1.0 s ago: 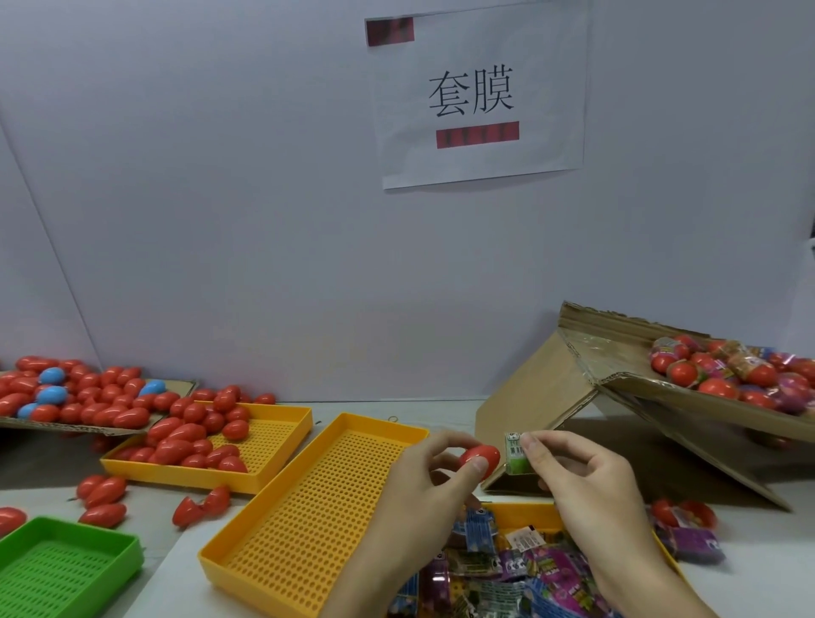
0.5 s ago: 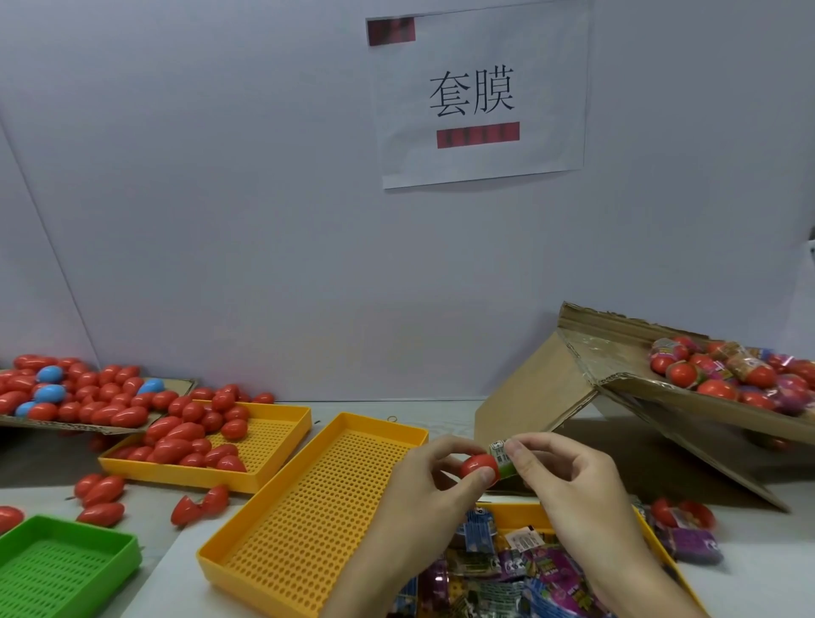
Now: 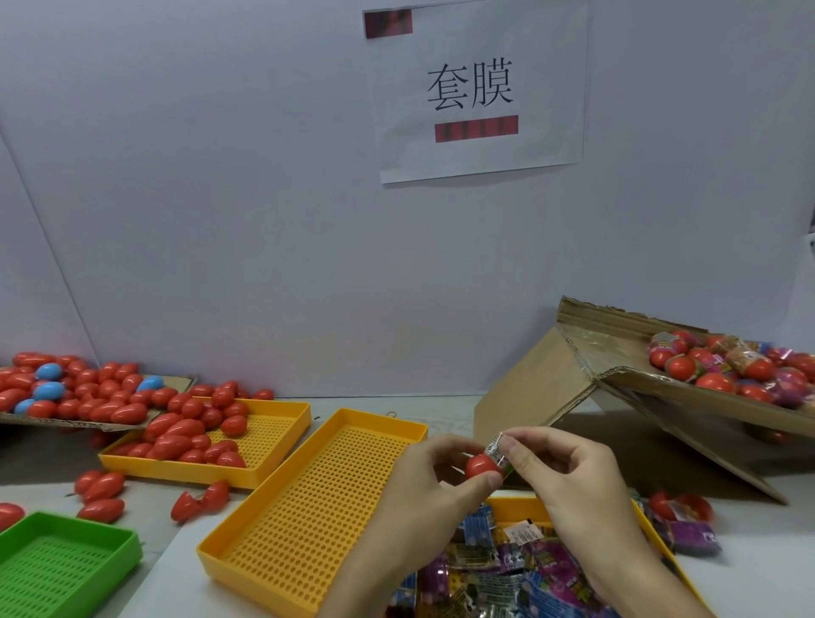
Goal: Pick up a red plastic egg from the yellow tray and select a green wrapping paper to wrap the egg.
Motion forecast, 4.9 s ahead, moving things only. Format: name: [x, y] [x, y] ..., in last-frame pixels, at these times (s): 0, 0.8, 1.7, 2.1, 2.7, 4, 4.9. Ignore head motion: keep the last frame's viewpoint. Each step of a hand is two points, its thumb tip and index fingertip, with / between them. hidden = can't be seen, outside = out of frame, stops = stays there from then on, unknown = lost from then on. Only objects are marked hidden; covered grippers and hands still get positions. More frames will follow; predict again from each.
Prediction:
red plastic egg: [483, 468] [481, 462] [490, 458] [484, 463] [489, 464] [485, 465] [487, 449]
green wrapper sleeve: [498, 451] [492, 451] [492, 442] [480, 443] [493, 449] [488, 456] [487, 442]
left hand: [504, 472]/[498, 450] [505, 460]/[509, 443] [487, 436]/[493, 438] [493, 434]/[513, 478] [489, 427]/[512, 473] [484, 430]/[515, 456] [470, 420]/[521, 457]
right hand: [501, 440]/[497, 438] [498, 448]/[494, 441] [467, 482]/[493, 440] [467, 492]/[478, 447] [470, 482]/[476, 435] [470, 487]/[469, 431] [479, 479]/[481, 419]

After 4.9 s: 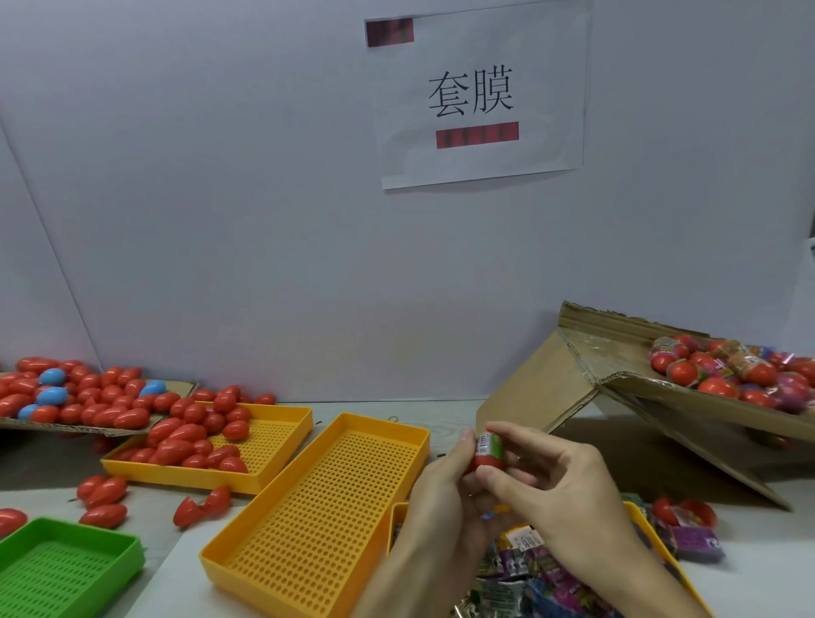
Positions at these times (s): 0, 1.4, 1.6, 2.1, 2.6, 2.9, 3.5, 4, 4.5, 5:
red plastic egg: [489, 455] [502, 456] [496, 460] [497, 448] [497, 447] [499, 446] [406, 450] [618, 305] hidden hidden
green wrapper sleeve: [489, 447] [502, 447] [497, 449] [497, 438] [497, 438] [499, 438] [410, 452] [620, 294] hidden hidden
left hand: [473, 426]/[524, 463] [487, 433]/[523, 469] [488, 428]/[526, 464] [484, 434]/[523, 453] [487, 421]/[515, 440] [488, 434]/[517, 448] [413, 443]/[402, 452] [623, 276]/[612, 316] [462, 498]/[462, 477] [456, 533]/[456, 500]
right hand: [481, 485]/[483, 424] [494, 478]/[483, 423] [491, 480]/[476, 430] [479, 480]/[482, 420] [487, 469]/[486, 418] [490, 470]/[489, 416] [479, 479]/[476, 435] [490, 480]/[481, 444] [479, 486]/[460, 455] [469, 522]/[449, 509]

